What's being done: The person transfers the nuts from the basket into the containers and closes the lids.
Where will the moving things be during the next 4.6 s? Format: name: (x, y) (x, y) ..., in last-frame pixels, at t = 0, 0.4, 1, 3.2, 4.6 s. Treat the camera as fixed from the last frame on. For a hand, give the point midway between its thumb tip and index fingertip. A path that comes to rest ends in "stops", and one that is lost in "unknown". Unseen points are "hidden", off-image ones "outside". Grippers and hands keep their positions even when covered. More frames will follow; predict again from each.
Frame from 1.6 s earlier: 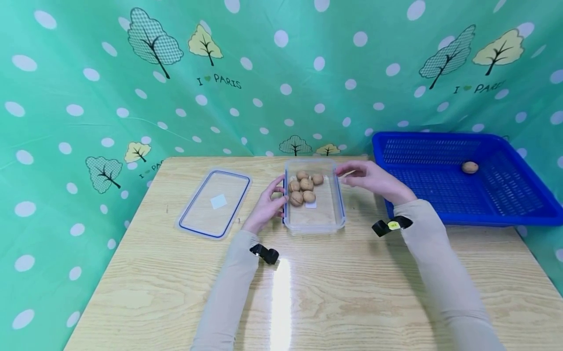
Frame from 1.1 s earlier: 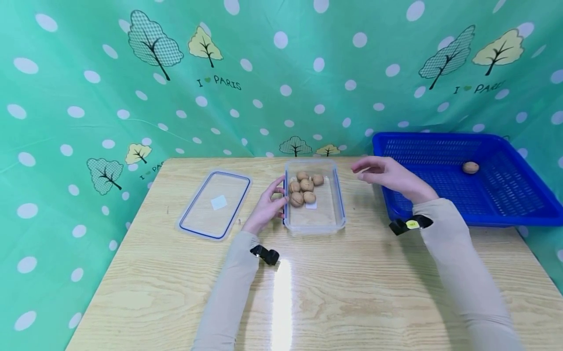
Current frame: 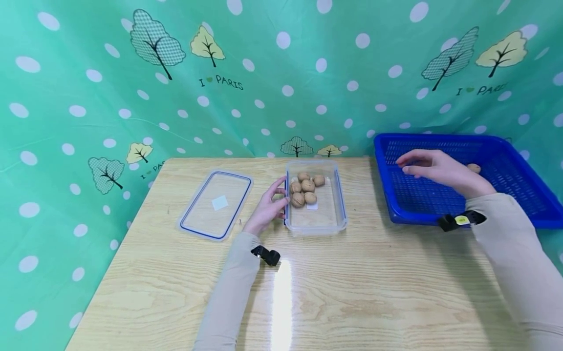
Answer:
brown walnut: (474, 168) hidden hidden (453, 171) (417, 170)
right hand: (400, 165) (414, 161) (433, 155) (453, 167) (415, 169)

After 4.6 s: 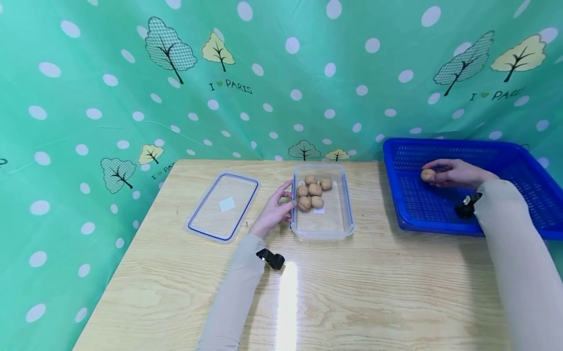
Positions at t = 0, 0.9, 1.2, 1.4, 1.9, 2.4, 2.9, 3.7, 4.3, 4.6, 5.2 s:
brown walnut: (428, 175) (418, 165) (404, 167) (393, 171) (368, 179) (340, 191) (331, 203) stops
left hand: (291, 192) (292, 192) (292, 193) (292, 193) (291, 192) (292, 192) (292, 192) (274, 196) (237, 200) (210, 198) (188, 192)
right hand: (426, 175) (419, 163) (404, 164) (392, 168) (364, 177) (337, 189) (336, 186) (328, 188) (304, 187) (291, 186) (261, 192)

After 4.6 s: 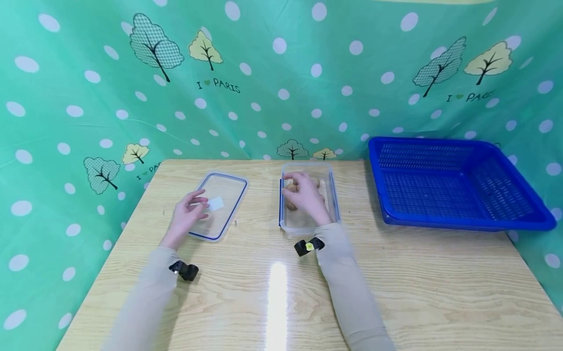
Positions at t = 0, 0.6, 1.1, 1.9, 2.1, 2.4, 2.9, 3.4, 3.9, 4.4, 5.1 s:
clear plastic lid with blue seal: (213, 205) (213, 205) (213, 205) (220, 202) (222, 199) (229, 195) (252, 189) (276, 187) (293, 191) (300, 190) (301, 166)
left hand: (199, 197) (175, 191) (180, 196) (188, 196) (191, 194) (197, 189) (218, 185) (241, 183) (256, 190) (264, 189) (267, 171)
right hand: (279, 184) (250, 191) (236, 199) (242, 194) (244, 191) (253, 187) (276, 180) (300, 180) (321, 182) (331, 186) (338, 178)

